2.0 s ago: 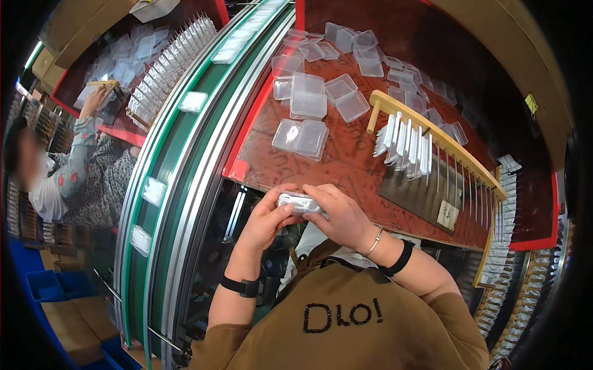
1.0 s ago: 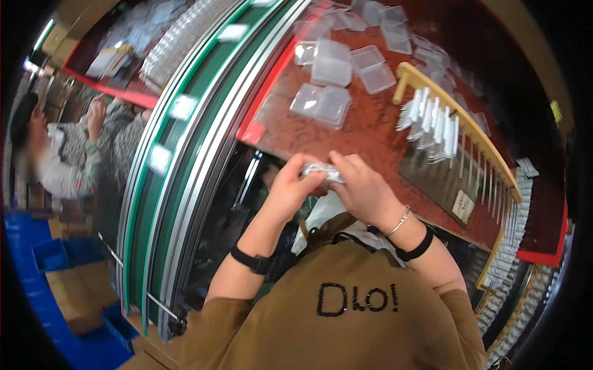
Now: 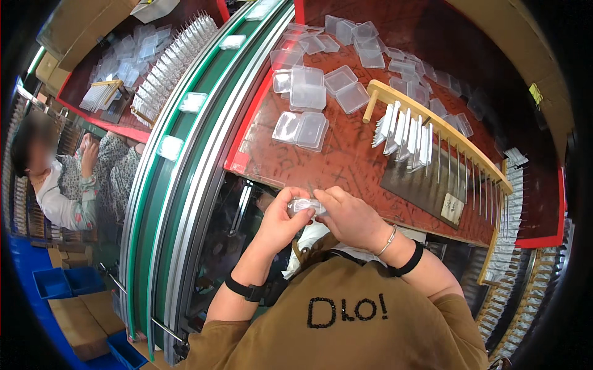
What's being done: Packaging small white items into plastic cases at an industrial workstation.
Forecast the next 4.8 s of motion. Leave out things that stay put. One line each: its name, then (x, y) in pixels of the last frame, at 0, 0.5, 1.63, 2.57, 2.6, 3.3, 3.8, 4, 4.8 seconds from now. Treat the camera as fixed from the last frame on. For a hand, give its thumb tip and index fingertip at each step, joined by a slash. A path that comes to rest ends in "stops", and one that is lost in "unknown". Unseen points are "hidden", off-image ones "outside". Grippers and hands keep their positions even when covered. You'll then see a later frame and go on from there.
clear plastic case: (307, 206) (315, 205) (158, 169) (176, 142) stops
clear plastic case: (299, 129) (299, 129) (296, 141) (331, 186) (342, 187) (398, 192) (386, 185) (384, 185) (376, 189)
clear plastic case: (303, 134) (303, 134) (304, 143) (353, 170) stops
bunch of white floss picks: hidden hidden hidden (410, 156) (410, 156) (396, 202) (359, 199) (355, 200) (345, 203)
bunch of white floss picks: hidden hidden hidden (419, 134) (419, 134) (419, 134) (419, 134) (418, 142) (358, 199)
left hand: (313, 209)/(307, 199) (301, 195)/(308, 191) (171, 166)/(154, 158) (311, 185)/(309, 178) (317, 185)/(316, 179) (364, 179)/(379, 186) (344, 170)/(359, 182) (341, 171)/(356, 181) (321, 174)/(344, 183)
right hand: (321, 219)/(321, 198) (316, 219)/(322, 201) (315, 159)/(309, 134) (395, 184)/(410, 169) (402, 177)/(417, 164) (383, 218)/(399, 187) (404, 158)/(420, 137) (408, 150)/(412, 135) (347, 200)/(374, 164)

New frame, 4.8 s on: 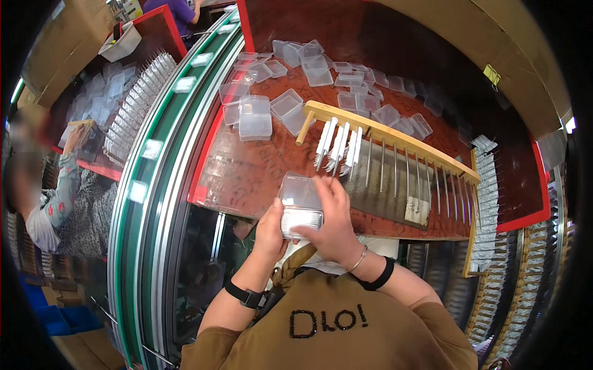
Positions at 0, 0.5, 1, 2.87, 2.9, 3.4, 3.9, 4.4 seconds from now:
clear plastic case: (301, 209) (212, 240) (196, 238) (135, 136) stops
clear plastic case: (304, 190) (304, 190) (304, 190) (308, 205) (307, 206) (320, 211) (303, 209) (301, 210)
bunch of white floss picks: (350, 157) hidden hidden (350, 163) (348, 163) (330, 221) (299, 222) (296, 224)
left hand: (273, 198)/(297, 203) (254, 222)/(264, 216) (259, 220)/(251, 210) (289, 206)/(299, 206) (290, 206)/(300, 206) (296, 199)/(320, 202) (281, 198)/(303, 202) (277, 203)/(297, 207)
right hand: (298, 220)/(319, 182) (275, 236)/(273, 217) (268, 233)/(265, 218) (338, 180)/(352, 157) (338, 180)/(352, 157) (322, 236)/(329, 207) (326, 213)/(341, 180) (354, 159)/(356, 143)

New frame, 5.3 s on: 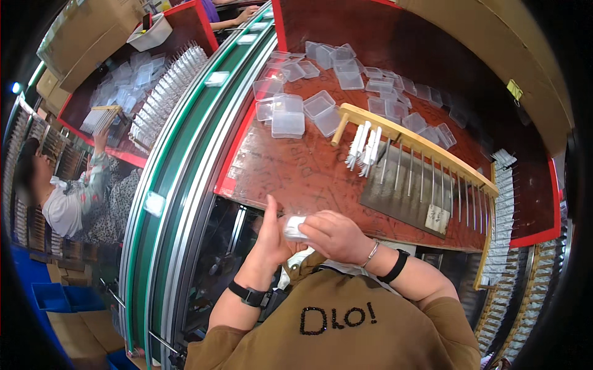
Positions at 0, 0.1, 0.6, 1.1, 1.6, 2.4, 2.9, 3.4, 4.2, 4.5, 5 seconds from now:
clear plastic case: (296, 228) (304, 229) (269, 213) (150, 211) (220, 44) stops
clear plastic case: (287, 114) (287, 114) (287, 114) (285, 118) (282, 175) (312, 207) (265, 207) (329, 207) (325, 198) (330, 205) (340, 201)
clear plastic case: hidden hidden hidden (286, 121) (284, 178) (342, 186) (330, 188) (344, 182) stops
clear plastic case: hidden hidden hidden (286, 125) (282, 167) (339, 191) (318, 191) (315, 163) stops
bunch of white floss picks: hidden hidden hidden hidden hidden (363, 157) (363, 157) (366, 159) (366, 164) (365, 168) (345, 209)
left hand: (269, 198)/(308, 210) (280, 210)/(303, 217) (273, 207)/(269, 199) (152, 216)/(149, 208) (178, 182)/(170, 176) (299, 201)/(314, 203) (258, 209)/(270, 206) (317, 215)/(317, 204) (311, 194)/(322, 198) (316, 198)/(329, 203) (319, 193)/(340, 197)
right hand: (310, 246)/(302, 228) (307, 239)/(302, 218) (280, 228)/(275, 207) (287, 149)/(294, 116) (287, 202)/(295, 169) (308, 233)/(312, 196) (317, 225)/(316, 192) (356, 178)/(373, 163) (355, 180)/(369, 160) (354, 182)/(367, 166) (340, 225)/(348, 196)

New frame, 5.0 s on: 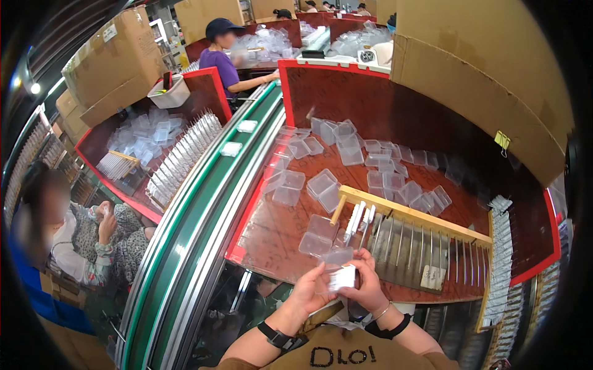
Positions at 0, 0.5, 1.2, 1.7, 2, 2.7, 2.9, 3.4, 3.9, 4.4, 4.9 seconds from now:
clear plastic case: (337, 271) (322, 266) (320, 284) (290, 290) (275, 287) (232, 272) (152, 278) (200, 192) stops
clear plastic case: (341, 248) (341, 248) (341, 248) (341, 248) (341, 248) (341, 248) (338, 252) (322, 276) (315, 265) (327, 264) (318, 261)
bunch of white floss picks: (342, 277) (320, 278) (322, 284) (297, 290) hidden hidden hidden hidden hidden hidden hidden
bunch of white floss picks: (369, 215) (364, 217) (321, 282) hidden hidden hidden hidden hidden hidden hidden hidden
bunch of white floss picks: (352, 227) (352, 227) (352, 227) (352, 227) (352, 227) (352, 227) (352, 227) (352, 227) (349, 227) (342, 252) (318, 274)
left hand: (320, 263)/(339, 265) (305, 259)/(319, 265) (308, 263)/(330, 270) (272, 263)/(299, 266) (279, 284)/(284, 279) (233, 274)/(225, 263) (152, 280)/(145, 271) (245, 274)/(246, 272) (306, 271)/(309, 265) (310, 258)/(328, 261) (299, 253)/(320, 257)
right hand: (338, 291)/(346, 266) (359, 228)/(364, 213) (326, 294)/(325, 276) (296, 296)/(300, 270) (292, 294)/(287, 278) (286, 300)/(279, 272) (332, 270)/(343, 238) (317, 289)/(328, 264) (346, 236)/(355, 222) (333, 265)/(343, 245) (346, 245)/(361, 224)

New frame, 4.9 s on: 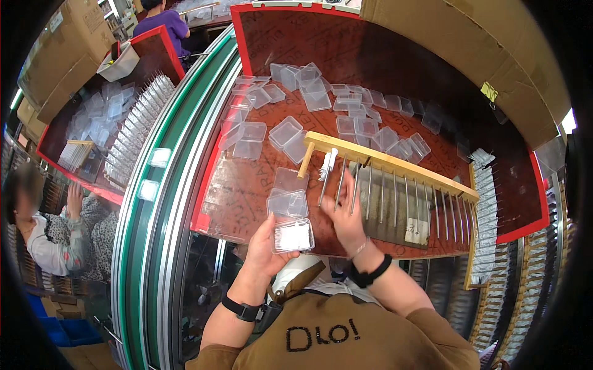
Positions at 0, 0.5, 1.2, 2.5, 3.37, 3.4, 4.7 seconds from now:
clear plastic case: (291, 222) (280, 220) (273, 238) (225, 252) hidden hidden hidden
wooden rack with metal pins: (395, 164) (395, 164) (395, 164) (395, 164) (408, 151) (409, 146) (441, 359)
bunch of white floss picks: (293, 237) (282, 235) (279, 248) hidden hidden hidden hidden
bunch of white floss picks: (328, 164) (320, 194) (277, 245) hidden hidden hidden hidden
left hand: (269, 214)/(293, 216) (262, 215)/(280, 220) (257, 225)/(277, 227) (233, 239)/(222, 227) (153, 196)/(137, 186) (171, 185)/(152, 175) (417, 343)/(410, 344)
right hand: (321, 201)/(335, 176) (319, 205)/(324, 184) (279, 249)/(289, 213) (252, 263)/(236, 244) (398, 157)/(397, 151) (400, 153)/(400, 148) (391, 353)/(409, 352)

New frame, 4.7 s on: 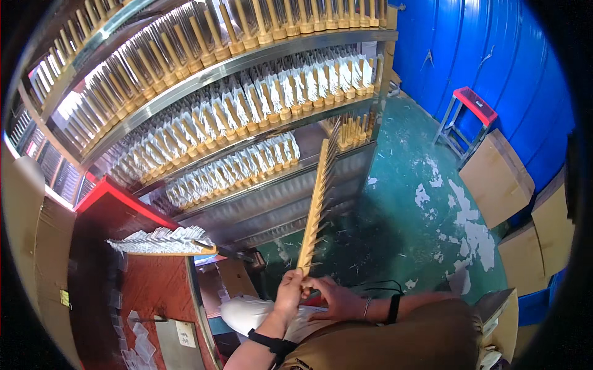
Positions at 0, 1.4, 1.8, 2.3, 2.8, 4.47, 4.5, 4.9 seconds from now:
wooden rack full of white picks: (162, 242) (167, 274) (180, 342) outside outside (156, 369) (152, 368) (153, 364)
left hand: (299, 269)/(303, 274) (201, 303)/(219, 297) outside outside outside outside outside outside
right hand: (311, 309)/(310, 277) (263, 266)/(261, 262) (192, 282)/(193, 281) (297, 364)/(294, 364) (210, 332)/(216, 332) (144, 270)/(139, 264) (140, 267)/(135, 261) (145, 262)/(139, 257)

